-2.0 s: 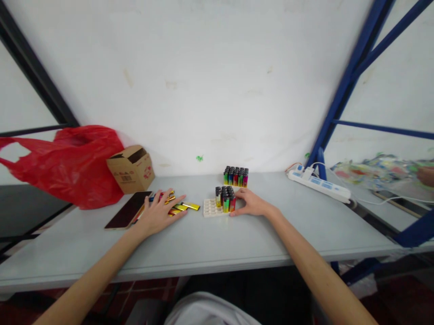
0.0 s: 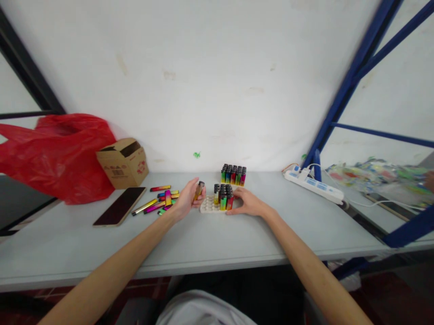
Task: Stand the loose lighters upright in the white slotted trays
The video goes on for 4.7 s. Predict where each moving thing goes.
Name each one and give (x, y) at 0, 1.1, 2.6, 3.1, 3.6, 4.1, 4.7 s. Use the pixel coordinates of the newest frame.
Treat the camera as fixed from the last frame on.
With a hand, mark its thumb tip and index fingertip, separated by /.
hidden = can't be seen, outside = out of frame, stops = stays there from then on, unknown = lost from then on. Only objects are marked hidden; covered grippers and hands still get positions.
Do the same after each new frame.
gold lighter: (199, 190) (214, 197) stops
red and gold lighter: (161, 188) (161, 188) (164, 187) (167, 175) (192, 185) (201, 194) (199, 192)
left hand: (202, 179)/(203, 194) (215, 194)/(216, 192) (162, 184)/(164, 177) (169, 177)/(166, 177) (197, 171)/(199, 178) (206, 181)/(206, 198) (201, 179)/(202, 195)

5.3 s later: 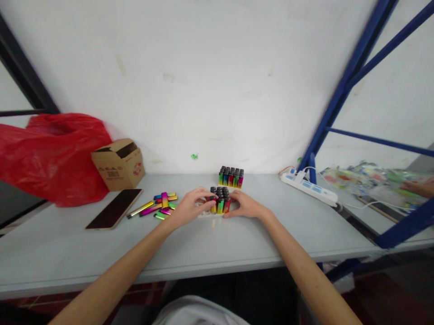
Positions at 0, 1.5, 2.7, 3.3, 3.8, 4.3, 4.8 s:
purple and gold lighter: (165, 200) (179, 192) (195, 197) (203, 196) (203, 199) (210, 193) (210, 193)
blue and gold lighter: (165, 196) (165, 196) (165, 196) (165, 196) (165, 196) (165, 194) (170, 174)
left hand: (216, 203)/(218, 200) (189, 185)/(184, 186) (199, 188)/(197, 198) (207, 195)/(205, 194) (205, 201)/(206, 199) (163, 195)/(162, 196) (169, 173)/(166, 174)

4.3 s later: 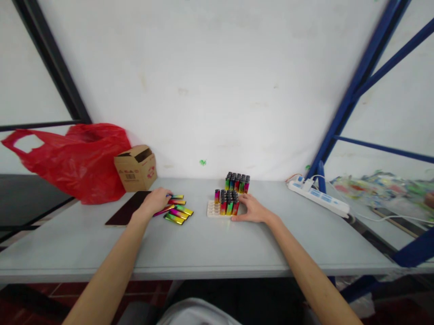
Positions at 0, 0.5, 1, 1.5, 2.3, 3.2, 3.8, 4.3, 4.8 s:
blue and gold lighter: (175, 196) (181, 177) (201, 197) (199, 198) (212, 200) stops
left hand: (173, 197)/(172, 198) (180, 176)/(177, 177) (207, 191)/(208, 194) (202, 192)/(201, 202) (213, 199)/(213, 198) (189, 191)/(191, 188) (176, 199)/(175, 197) (173, 211)/(174, 209) (184, 206)/(184, 204)

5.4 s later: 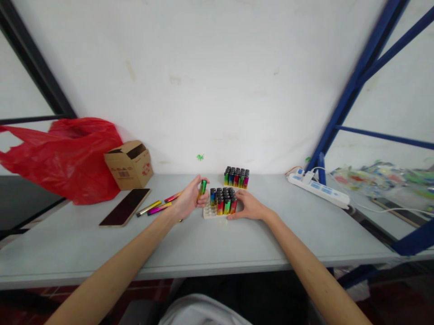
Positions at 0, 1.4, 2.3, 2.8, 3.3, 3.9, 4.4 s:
green and gold lighter: (202, 189) (214, 198) stops
purple and gold lighter: (178, 212) (178, 212) (178, 212) (178, 212) (178, 212) (189, 204) (202, 183)
silver and gold lighter: (149, 208) (149, 208) (149, 208) (156, 208) (169, 207) stops
left hand: (204, 175)/(208, 185) (215, 198)/(216, 195) (163, 191)/(160, 194) (156, 215)/(154, 213) (168, 211)/(166, 207) (189, 206)/(187, 204) (206, 175)/(209, 182)

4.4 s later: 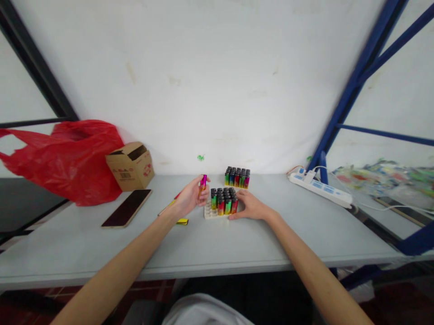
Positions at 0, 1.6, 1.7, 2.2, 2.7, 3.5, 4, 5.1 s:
purple and gold lighter: (203, 184) (214, 203) (215, 202) (214, 204) (214, 204) (214, 204) (214, 204) hidden
red and gold lighter: (178, 197) (178, 197) (178, 197) (181, 191) (183, 188) (199, 190) (200, 190) (213, 204)
left hand: (207, 176)/(210, 183) (216, 199)/(218, 198) (217, 203)/(220, 199) (193, 187)/(192, 187) (187, 189)/(182, 190) (201, 183)/(202, 193) (201, 182)/(205, 191) (215, 207)/(215, 195)

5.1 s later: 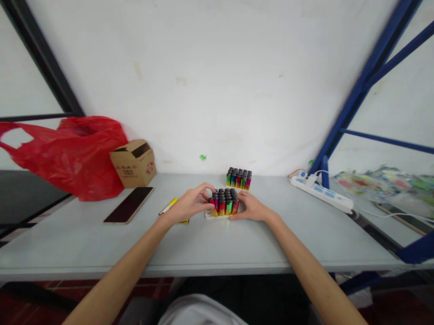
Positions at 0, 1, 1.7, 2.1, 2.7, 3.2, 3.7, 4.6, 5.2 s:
silver and gold lighter: (168, 206) (168, 206) (168, 206) (170, 208) (170, 204) (193, 175) (203, 193) (212, 195) (211, 197)
left hand: (216, 207)/(216, 195) (221, 212)/(216, 207) (191, 201)/(186, 203) (167, 209)/(163, 210) (168, 208)/(164, 207) (194, 168)/(194, 170) (205, 186)/(204, 195) (217, 192)/(217, 190) (215, 197)/(214, 196)

